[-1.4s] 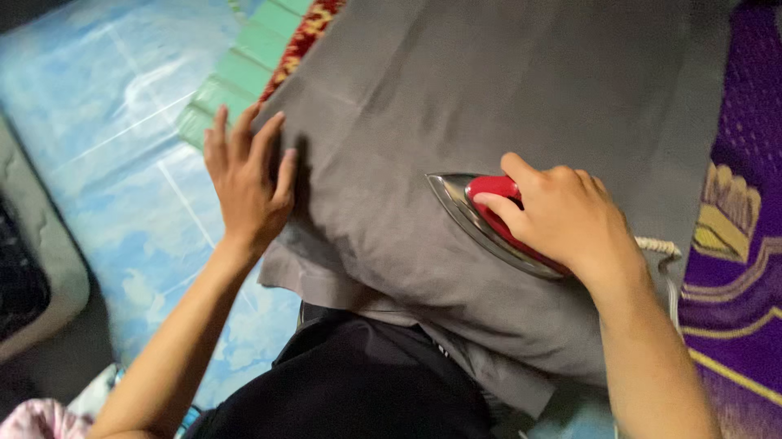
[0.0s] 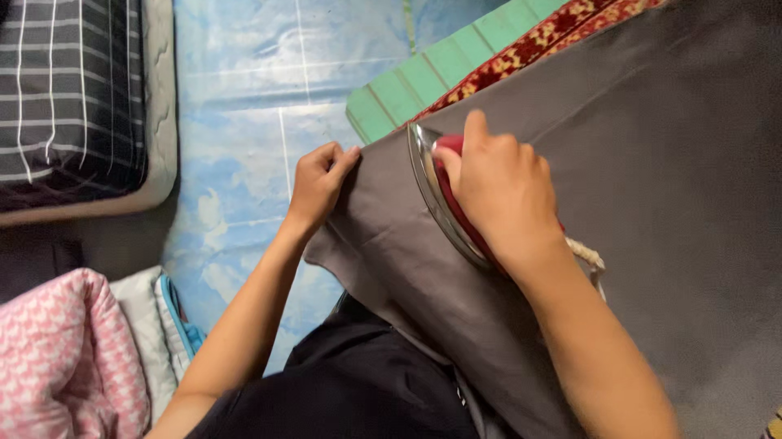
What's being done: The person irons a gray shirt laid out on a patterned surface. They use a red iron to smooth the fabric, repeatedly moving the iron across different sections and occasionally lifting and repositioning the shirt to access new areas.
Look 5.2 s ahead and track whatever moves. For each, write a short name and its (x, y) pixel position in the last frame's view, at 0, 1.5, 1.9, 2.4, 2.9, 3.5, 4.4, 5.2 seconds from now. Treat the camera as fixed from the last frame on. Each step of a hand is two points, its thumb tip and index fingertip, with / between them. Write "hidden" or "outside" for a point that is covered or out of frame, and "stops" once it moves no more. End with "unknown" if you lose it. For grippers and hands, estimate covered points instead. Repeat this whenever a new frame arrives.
red iron: (470, 201) (437, 223) (439, 162) (456, 201) (479, 234) (524, 312) (591, 229) (619, 189)
gray shirt: (599, 195) (551, 217) (558, 227) (560, 229) (598, 238) (655, 282) stops
left hand: (355, 150)/(338, 176) (338, 153)/(338, 173) (329, 147)/(322, 175) (332, 153)/(333, 176) (343, 157)/(337, 175) (458, 164)/(475, 124) (478, 180)/(501, 140) (495, 202)/(513, 154)
right hand: (437, 152)/(478, 148) (402, 180)/(443, 170) (400, 107)/(441, 92) (428, 151)/(467, 131) (449, 193)/(497, 185) (494, 278)/(543, 279) (579, 166)/(633, 175) (614, 125)/(663, 128)

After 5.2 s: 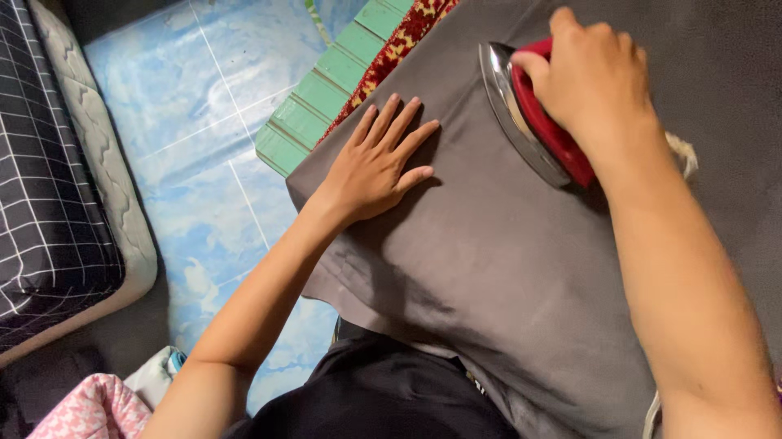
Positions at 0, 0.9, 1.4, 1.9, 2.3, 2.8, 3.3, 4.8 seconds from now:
red iron: (544, 116) (495, 218) (501, 201) (515, 167) (536, 154) (516, 200) (486, 243) (472, 247)
gray shirt: (574, 195) (574, 195) (574, 195) (574, 195) (574, 195) (553, 196) (563, 192) (563, 192)
left hand: (432, 171)/(432, 118) (377, 119)/(387, 97) (370, 120)/(382, 99) (373, 132)/(376, 100) (370, 160)/(378, 138) (309, 210)/(294, 216) (262, 181)/(235, 166) (378, 118)/(393, 80)
right hand: (515, 55)/(563, 41) (453, 177)/(498, 166) (467, 143)/(516, 133) (486, 111)/(534, 98) (504, 94)/(552, 83) (475, 157)/(522, 144) (444, 205)/(487, 192) (424, 225)/(472, 214)

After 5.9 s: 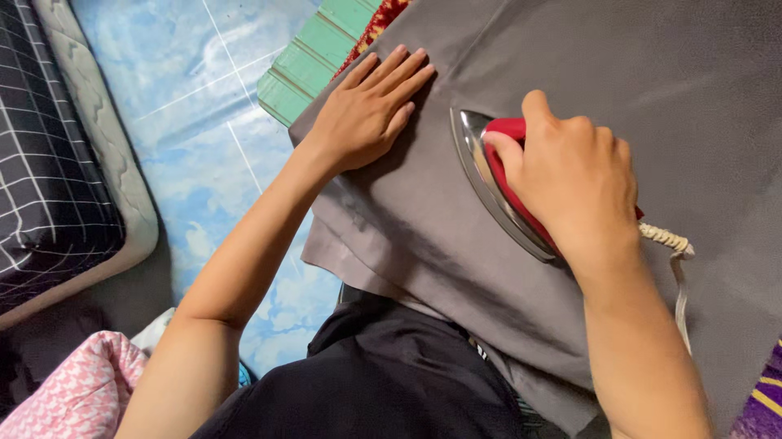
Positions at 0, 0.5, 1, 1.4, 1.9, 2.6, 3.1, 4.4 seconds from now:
red iron: (523, 185) (508, 178) (502, 188) (497, 223) (578, 268) (585, 244) (668, 324) (606, 286)
left hand: (409, 110)/(430, 64) (399, 110)/(427, 63) (398, 114)/(425, 67) (412, 103)/(427, 70) (447, 150)/(465, 104) (454, 149)/(471, 98) (497, 173)/(521, 119) (452, 92)/(473, 64)
right hand: (488, 136)/(539, 131) (470, 131)/(520, 124) (454, 152)/(504, 139) (443, 201)/(498, 190) (544, 236)/(608, 238) (544, 199)/(599, 197) (638, 299)/(697, 301) (561, 266)/(621, 262)

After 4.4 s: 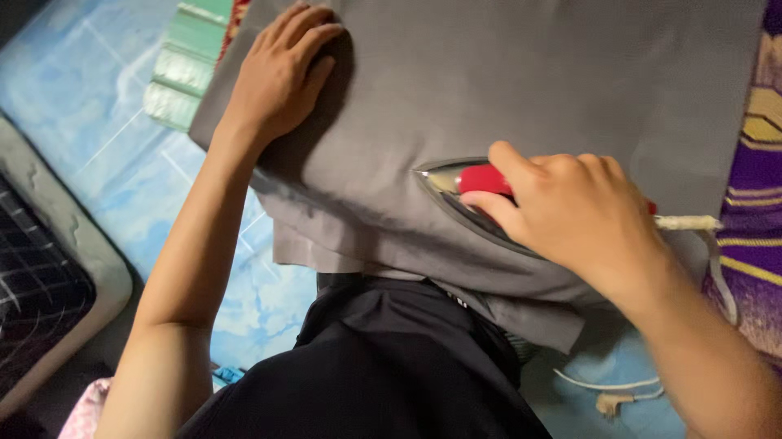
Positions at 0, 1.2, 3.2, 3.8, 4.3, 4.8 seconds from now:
red iron: (513, 205) (446, 173) (644, 183) (627, 139) (607, 220) (610, 227)
left hand: (331, 61)/(339, 27) (277, 60)/(298, 38) (341, 68)/outside (512, 98)/(531, 42) (528, 150)/(559, 92) (523, 230)/(546, 162)
right hand: (468, 199)/(521, 178) (402, 160)/(455, 138) (645, 108)/(706, 103) (642, 61)/(707, 48) (617, 158)/(683, 172) (626, 163)/(702, 166)

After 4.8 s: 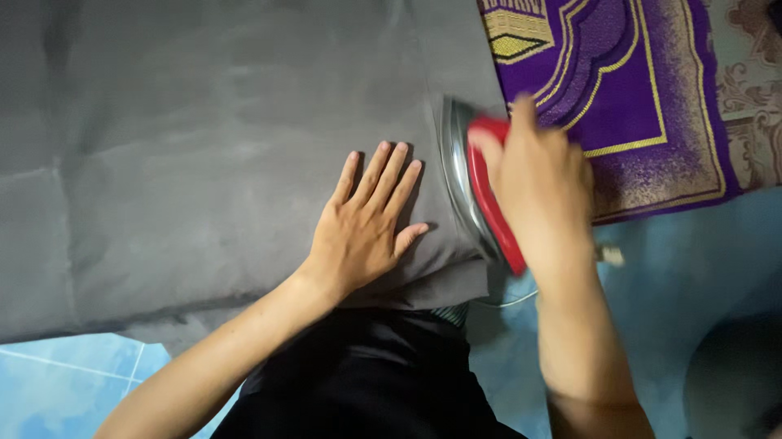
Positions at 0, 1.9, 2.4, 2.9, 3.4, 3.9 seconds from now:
red iron: (491, 189) hidden (517, 183) (513, 79) (316, 197) (276, 217)

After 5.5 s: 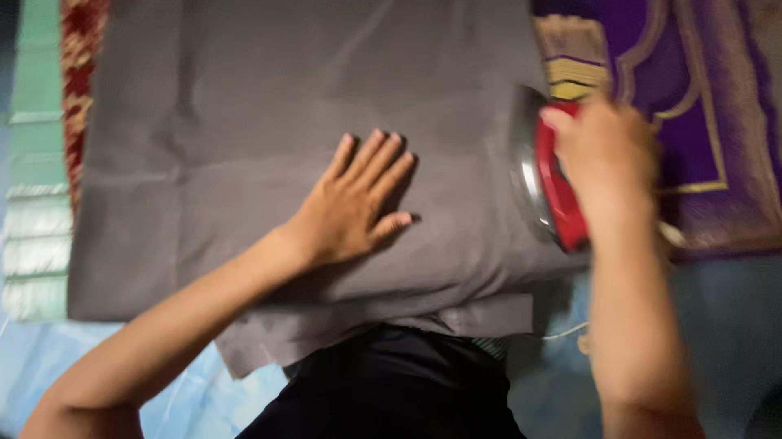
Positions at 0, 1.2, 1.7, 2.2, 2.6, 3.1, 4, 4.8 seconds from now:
red iron: (556, 171) (715, 39) (685, 75) (651, 112) (651, 112) (651, 112) (651, 112) hidden
gray shirt: (318, 146) (318, 146) (318, 146) (318, 146) (317, 123) (335, 79) (335, 54) (333, 29)
left hand: (411, 216)/(406, 150) (529, 217)/(534, 190) (405, 189)/(408, 166) (286, 206)/(260, 163) (107, 136)/(34, 124) (2, 75)/(34, 98) outside outside
right hand: (546, 107)/(592, 101) outside unknown

